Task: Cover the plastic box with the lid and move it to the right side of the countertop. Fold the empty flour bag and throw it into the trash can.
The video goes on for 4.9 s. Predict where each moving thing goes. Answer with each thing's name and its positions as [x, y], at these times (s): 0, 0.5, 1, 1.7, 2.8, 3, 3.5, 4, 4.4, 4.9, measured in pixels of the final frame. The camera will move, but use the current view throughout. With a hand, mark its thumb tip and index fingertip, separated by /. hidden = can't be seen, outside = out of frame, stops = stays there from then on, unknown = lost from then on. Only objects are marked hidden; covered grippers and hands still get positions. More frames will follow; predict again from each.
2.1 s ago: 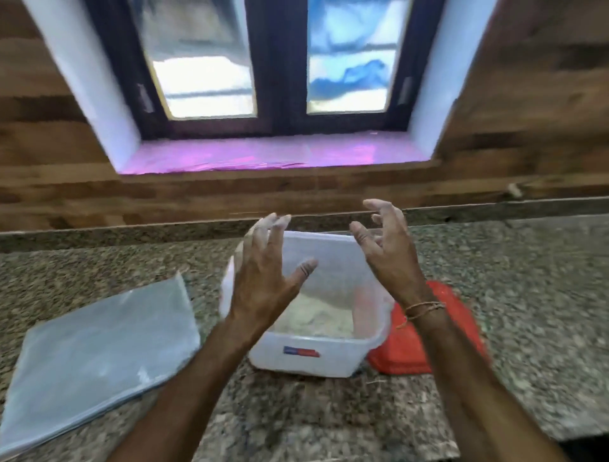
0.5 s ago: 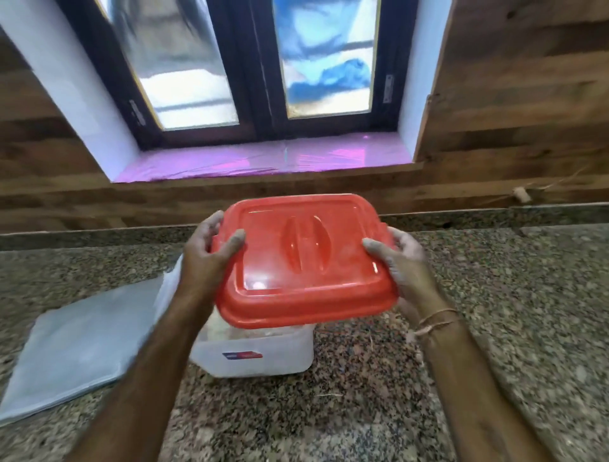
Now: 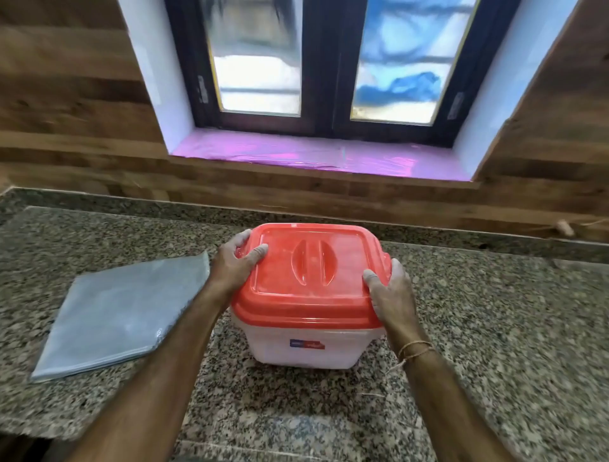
red plastic lid: [312, 271] [307, 277] [303, 279] [312, 260] [320, 198] stops
translucent plastic box: [306, 341] [306, 341] [306, 341] [305, 327] [324, 247] stops
empty plastic flour bag: [119, 312] [119, 312] [119, 312] [119, 312] [119, 312] [119, 312] [148, 313] [160, 327] [158, 332] [142, 294]
left hand: [269, 244]/[252, 230] [265, 246]/[248, 228] [251, 259]/[236, 264] [264, 248]/[237, 232] [229, 233]/[210, 227] [131, 299]/[95, 299] [89, 331]/[83, 338] [116, 303]/[109, 295] [127, 307]/[123, 313] [91, 286]/[92, 309]
right hand: [365, 266]/[383, 256] [368, 277]/[387, 268] [358, 281]/[389, 286] [361, 253]/[375, 253] [333, 264]/[328, 267] [216, 303]/[230, 300] [214, 303]/[211, 306] [211, 332]/[214, 337] [217, 319]/[211, 332] [202, 285]/[195, 297]

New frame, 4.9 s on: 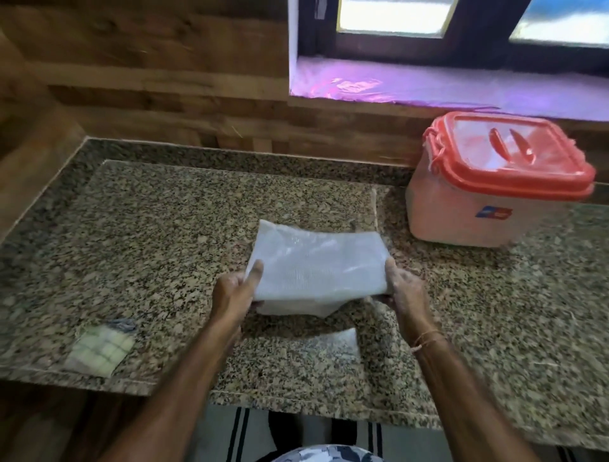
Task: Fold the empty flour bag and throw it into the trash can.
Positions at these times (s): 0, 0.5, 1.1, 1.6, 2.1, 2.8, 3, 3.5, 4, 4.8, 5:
empty plastic flour bag: [320, 269] [328, 303] [349, 319] [355, 321] [286, 330] outside outside outside outside outside outside
left hand: [260, 260]/[261, 284] [269, 317]/[270, 344] [323, 339]/[283, 316] [325, 324]/[317, 322] [247, 340]/[243, 376] outside outside outside outside outside outside
right hand: [389, 259]/[375, 272] [376, 283]/[386, 308] [390, 303]/[406, 298] [384, 309]/[376, 310] [329, 305]/[317, 329] outside outside outside outside outside outside

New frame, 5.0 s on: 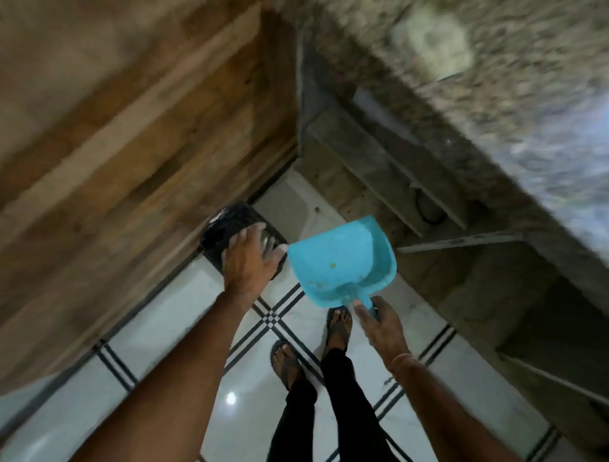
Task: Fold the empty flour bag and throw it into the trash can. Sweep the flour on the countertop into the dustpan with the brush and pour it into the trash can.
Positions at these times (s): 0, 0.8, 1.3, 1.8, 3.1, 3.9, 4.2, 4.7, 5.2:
empty plastic flour bag: [252, 244] [273, 247] [273, 247] [273, 247] hidden hidden hidden hidden hidden
blue dustpan: [343, 265] [479, 274] [493, 284] [516, 306] outside outside outside outside outside
small yellow checked cloth: [436, 42] [436, 42] [464, 63] [516, 65] outside outside outside outside outside
left hand: [282, 249]/[263, 229] [482, 59]/[432, 41] [467, 79]/[465, 44] [530, 56]/[510, 51] outside outside outside outside outside
right hand: [355, 300]/[358, 311] [502, 321]/[493, 331] [491, 324]/[475, 343] [517, 354]/[503, 366] outside outside outside outside outside

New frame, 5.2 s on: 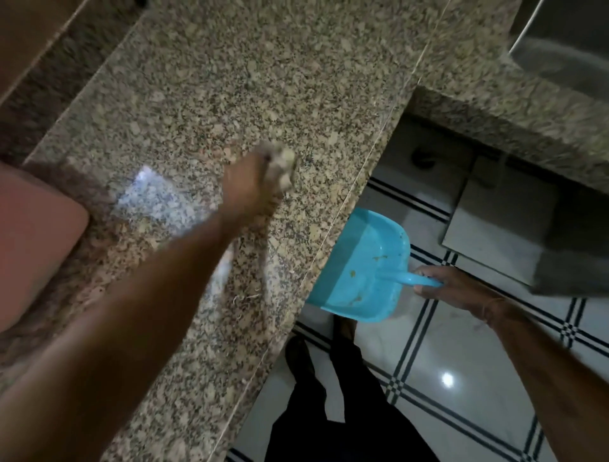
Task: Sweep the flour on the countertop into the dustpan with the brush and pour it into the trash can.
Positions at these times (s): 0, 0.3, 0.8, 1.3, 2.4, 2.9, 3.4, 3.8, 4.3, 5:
blue dustpan: [364, 267] [366, 261] [352, 298] [315, 387] [273, 431] [270, 437] [276, 437] [285, 429] [296, 418] [289, 432]
small yellow checked cloth: [281, 167] [250, 158] [293, 280] [181, 376] outside outside outside [185, 430] outside [232, 414]
left hand: [286, 154]/[280, 158] [249, 144]/[248, 156] [297, 272]/[286, 277] [172, 367]/[177, 382] outside outside [92, 461]/[108, 460] [165, 431]/[173, 426] outside [217, 416]/[215, 418]
right hand: [414, 292]/[412, 290] [420, 280]/[415, 273] [408, 326]/[403, 321] [370, 427]/[365, 423] [315, 454]/[311, 448] outside/[310, 459] outside [344, 460]/[349, 451] [356, 426]/[355, 422] [338, 437]/[341, 437]

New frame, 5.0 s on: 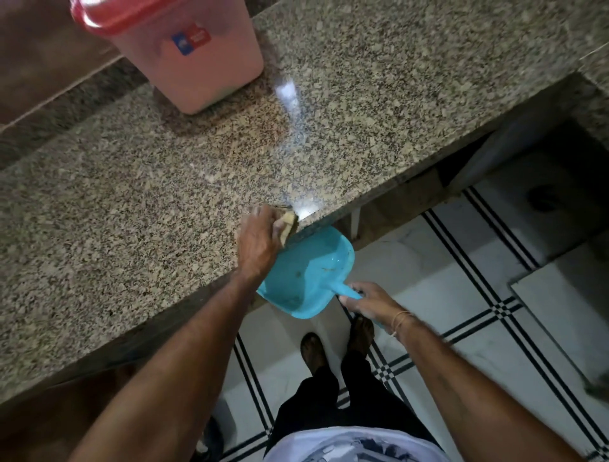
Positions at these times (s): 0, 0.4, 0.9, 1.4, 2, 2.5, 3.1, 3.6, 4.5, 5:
blue dustpan: [309, 272] [293, 279] [289, 276] [286, 279] [293, 281] [291, 280] [301, 282] [254, 323] [190, 448] [185, 449]
small yellow checked cloth: [286, 225] [287, 232] [251, 234] [276, 215] [287, 230] [286, 236] [292, 243] [194, 335] outside outside
left hand: [279, 216]/[275, 222] [285, 230]/[280, 226] [250, 231]/[244, 233] [279, 209]/[275, 212] [281, 233]/[277, 235] [275, 235]/[283, 224] [287, 247]/[288, 243] [206, 344]/[196, 348] outside outside
right hand: [340, 297]/[342, 300] [319, 303]/[324, 304] [317, 298]/[321, 300] [315, 300]/[320, 300] [317, 306]/[323, 307] [317, 308]/[323, 308] [314, 314]/[319, 314] [262, 372]/[268, 368] outside outside/[183, 461]

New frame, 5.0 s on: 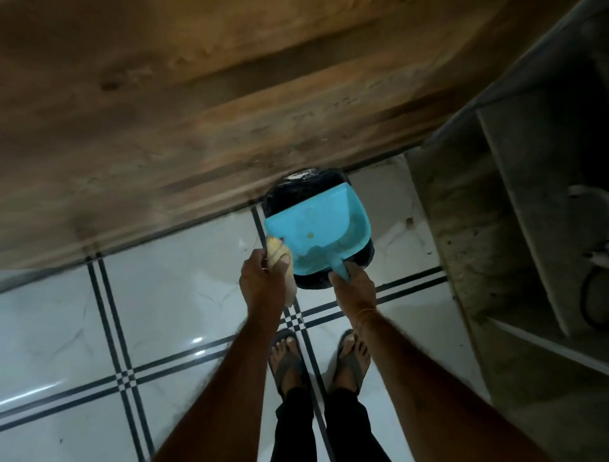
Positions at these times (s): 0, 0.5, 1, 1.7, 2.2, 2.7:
small yellow checked cloth: [280, 262] [285, 261] [379, 286] hidden hidden hidden
left hand: [283, 257]/[277, 257] [290, 256]/[281, 256] [369, 259]/[365, 268] unknown
right hand: [332, 272]/[333, 269] [325, 278]/[331, 276] [375, 274]/[344, 266] unknown

